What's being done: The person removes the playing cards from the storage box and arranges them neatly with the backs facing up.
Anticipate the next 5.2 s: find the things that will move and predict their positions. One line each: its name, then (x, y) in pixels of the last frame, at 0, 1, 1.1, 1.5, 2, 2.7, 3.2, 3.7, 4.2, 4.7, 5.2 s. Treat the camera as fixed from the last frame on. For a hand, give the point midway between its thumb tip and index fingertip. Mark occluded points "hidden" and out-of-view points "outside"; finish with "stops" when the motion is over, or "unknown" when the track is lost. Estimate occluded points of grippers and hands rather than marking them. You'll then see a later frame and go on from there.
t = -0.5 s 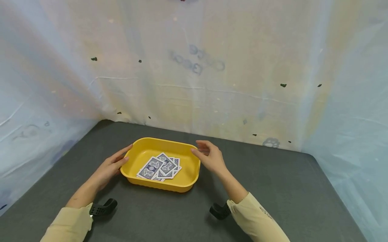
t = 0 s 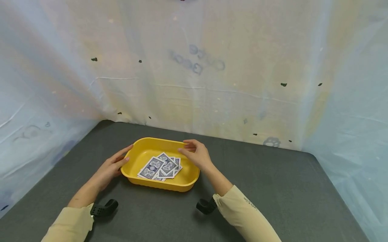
blue-backed playing card: (167, 163) (167, 163) (167, 163) (167, 163) (169, 162) (175, 155) (179, 153) (183, 150) (192, 146) (203, 143) (208, 143)
right hand: (178, 147) (162, 160) (162, 162) (163, 165) (171, 156) (178, 149) (182, 148) (187, 145) (196, 142) (207, 139) (213, 140)

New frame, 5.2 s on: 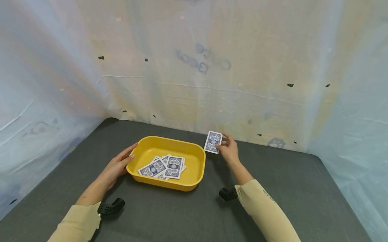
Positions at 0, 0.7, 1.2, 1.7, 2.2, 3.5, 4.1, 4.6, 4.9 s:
right hand: (217, 140) (220, 142) (219, 145) (218, 144) (207, 136) (176, 148) (172, 160) (173, 167) (174, 165)

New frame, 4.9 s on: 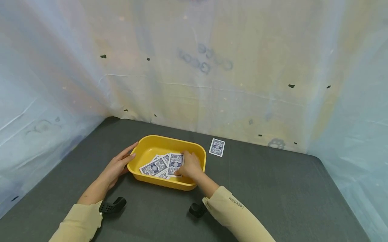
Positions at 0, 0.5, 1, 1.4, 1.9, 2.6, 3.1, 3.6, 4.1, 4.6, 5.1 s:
blue-backed playing card: (175, 165) (176, 161) (176, 155) (180, 151) (187, 149) (200, 146) (209, 145) (216, 145) (225, 146) (232, 147) (235, 149)
right hand: (175, 164) (176, 156) (176, 151) (181, 147) (188, 145) (201, 142) (211, 142) (219, 141) (228, 142) (236, 143) (239, 144)

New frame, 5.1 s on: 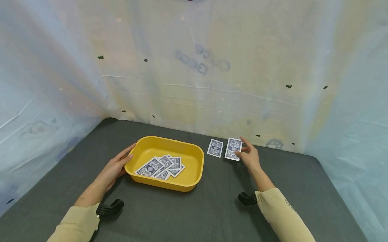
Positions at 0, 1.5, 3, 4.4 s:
right hand: (237, 145) (236, 153) (201, 140) (171, 154)

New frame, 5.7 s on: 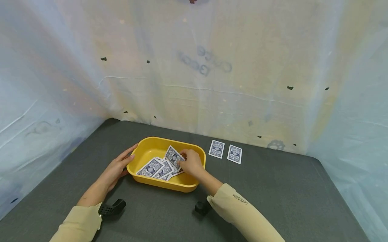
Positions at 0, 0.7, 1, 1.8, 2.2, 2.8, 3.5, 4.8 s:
blue-backed playing card: (175, 158) (181, 153) (184, 153) (198, 153) (207, 152) (219, 154) (227, 153) (250, 155)
right hand: (175, 159) (182, 149) (185, 151) (199, 151) (208, 151) (220, 153) (229, 153) (254, 154)

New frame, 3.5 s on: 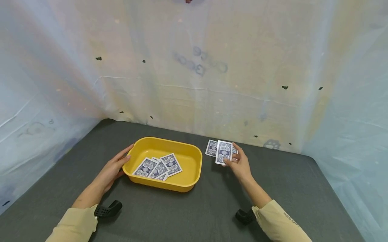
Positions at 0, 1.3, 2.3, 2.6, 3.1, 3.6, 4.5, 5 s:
blue-backed playing card: (224, 153) (246, 154) (251, 156) stops
right hand: (226, 153) (251, 153) (254, 154) (253, 156) (250, 156) (234, 146) (198, 146) (180, 148)

